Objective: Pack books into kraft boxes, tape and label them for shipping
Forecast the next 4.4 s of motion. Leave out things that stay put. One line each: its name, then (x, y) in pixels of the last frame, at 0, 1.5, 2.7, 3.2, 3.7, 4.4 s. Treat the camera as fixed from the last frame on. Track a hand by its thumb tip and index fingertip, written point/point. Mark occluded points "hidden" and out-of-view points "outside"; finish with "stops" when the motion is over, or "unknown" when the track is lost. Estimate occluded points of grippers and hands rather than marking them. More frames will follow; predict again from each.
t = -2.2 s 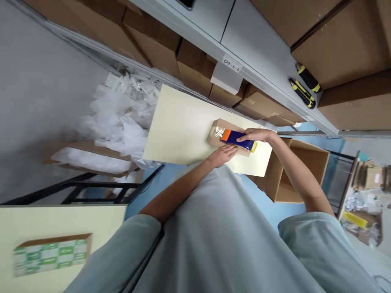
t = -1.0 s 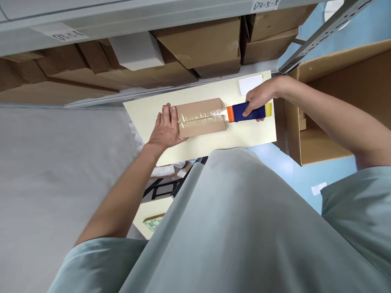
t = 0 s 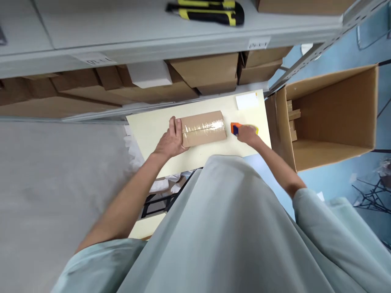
small kraft cardboard box: (202, 129) (178, 138) (171, 135) (167, 143) stops
orange and blue tape dispenser: (243, 129) outside outside outside (72, 24) (191, 168)
left hand: (192, 147)/(178, 119) (172, 135)/(151, 130) (155, 151)/(153, 142) (45, 115)/(30, 92) (141, 136)/(129, 123) (193, 204)/(188, 195)
right hand: (236, 136)/(238, 135) (180, 133)/(203, 118) (194, 153)/(199, 144) (64, 21)/outside (95, 61)/(94, 42) (194, 197)/(192, 180)

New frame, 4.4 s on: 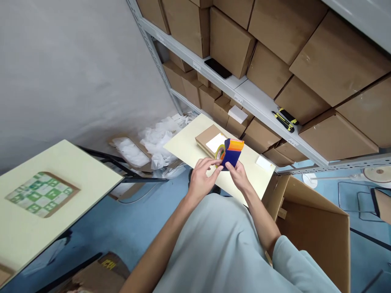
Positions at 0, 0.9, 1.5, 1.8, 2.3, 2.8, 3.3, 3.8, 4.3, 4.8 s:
small kraft cardboard box: (211, 141) (211, 141) (211, 141) (211, 141) (211, 141) (211, 141) (220, 142) (221, 144) (221, 144) (217, 150)
orange and blue tape dispenser: (230, 153) (235, 168) (235, 178) (235, 175) (236, 174) (234, 173) (226, 176) (248, 181) (246, 158) (217, 168)
left hand: (221, 165)/(221, 160) (232, 163)/(236, 164) (204, 168)/(204, 168) (207, 161)/(207, 162) (211, 157)/(212, 156) unknown
right hand: (225, 162)/(222, 160) (231, 182)/(232, 175) (232, 184)/(236, 182) (231, 181)/(235, 180) (233, 180)/(237, 177) (231, 179)/(235, 177) (225, 182)/(227, 180) (245, 186)/(247, 184) (248, 162)/(247, 159) (220, 175)/(217, 169)

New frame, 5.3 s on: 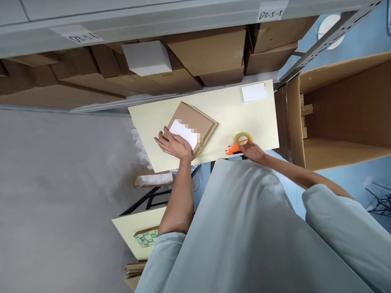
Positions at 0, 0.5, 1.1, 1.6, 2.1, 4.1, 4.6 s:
small kraft cardboard box: (191, 130) (191, 129) (179, 140) (181, 141) (181, 139) (184, 141) (189, 132)
orange and blue tape dispenser: (239, 145) (226, 108) (218, 152) (229, 121) (225, 112) outside outside
left hand: (173, 134)/(165, 126) (175, 134)/(166, 125) (210, 145)/(212, 141) (214, 146)/(211, 143) (212, 148)/(213, 147) (179, 129)/(177, 121) (144, 117)/(156, 117)
right hand: (245, 147)/(239, 145) (230, 113)/(226, 116) (222, 158)/(216, 155) (238, 129)/(232, 123) (215, 125)/(221, 123) (214, 134)/(209, 139) (207, 143)/(203, 143)

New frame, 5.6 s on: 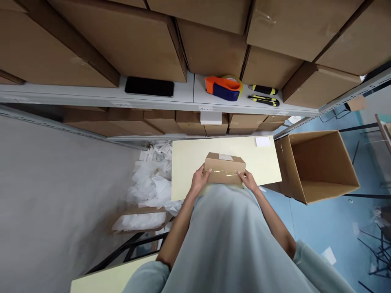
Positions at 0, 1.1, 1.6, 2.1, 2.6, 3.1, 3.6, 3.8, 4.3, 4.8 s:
small kraft cardboard box: (224, 169) (226, 160) stops
white shipping label with yellow mark: (263, 142) (263, 142) (261, 140) (260, 140) (259, 141) (263, 140) (268, 137) (272, 138) (272, 139) (272, 141)
left hand: (210, 169)/(209, 164) (241, 161)/(237, 149) (255, 144)/(252, 142) (256, 142)/(254, 142) (254, 140)/(251, 141) (258, 140)/(258, 139) (267, 142)/(267, 142) (269, 140)/(269, 140) (266, 139)/(266, 137) (264, 145)/(265, 140)
right hand: (238, 170)/(237, 170) (263, 165)/(263, 162) (266, 143)/(267, 141) (264, 143)/(263, 140) (264, 144)/(263, 140) (264, 144)/(264, 141) (269, 138)/(267, 138) (273, 136)/(270, 138) (278, 139)/(275, 140) (281, 140)/(277, 141)

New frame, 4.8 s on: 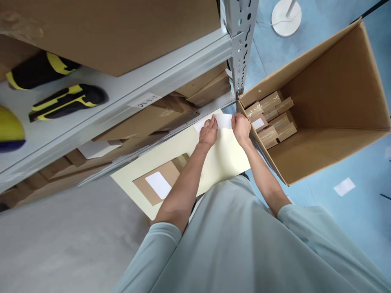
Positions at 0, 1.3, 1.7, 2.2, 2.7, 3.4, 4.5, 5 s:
white shipping label with yellow mark: (224, 121) (172, 191) (121, 232) (75, 281) outside outside outside outside
left hand: (216, 130)/(218, 119) (172, 199)/(178, 193) (122, 245)/(137, 227) (91, 280)/(123, 254) outside/(99, 283) outside/(110, 278) unknown
right hand: (233, 116)/(232, 118) (185, 202)/(186, 197) (150, 232)/(153, 224) (107, 276)/(119, 249) outside/(102, 264) outside/(109, 276) (131, 287)/(143, 278) (134, 283)/(143, 275)

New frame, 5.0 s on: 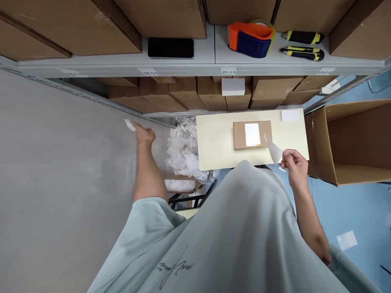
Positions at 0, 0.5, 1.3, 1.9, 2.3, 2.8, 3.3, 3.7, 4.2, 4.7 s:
white shipping label with yellow mark: (274, 151) (272, 142) (264, 130) (264, 133) (253, 131) stops
right hand: (283, 154)/(283, 156) (281, 144)/(280, 147) (272, 139)/(268, 143) (271, 132)/(271, 135) (260, 131)/(260, 133) (260, 132)/(260, 135) (260, 133)/(259, 135) (258, 134)/(258, 135) (256, 126)/(256, 126) (254, 139)/(255, 125)

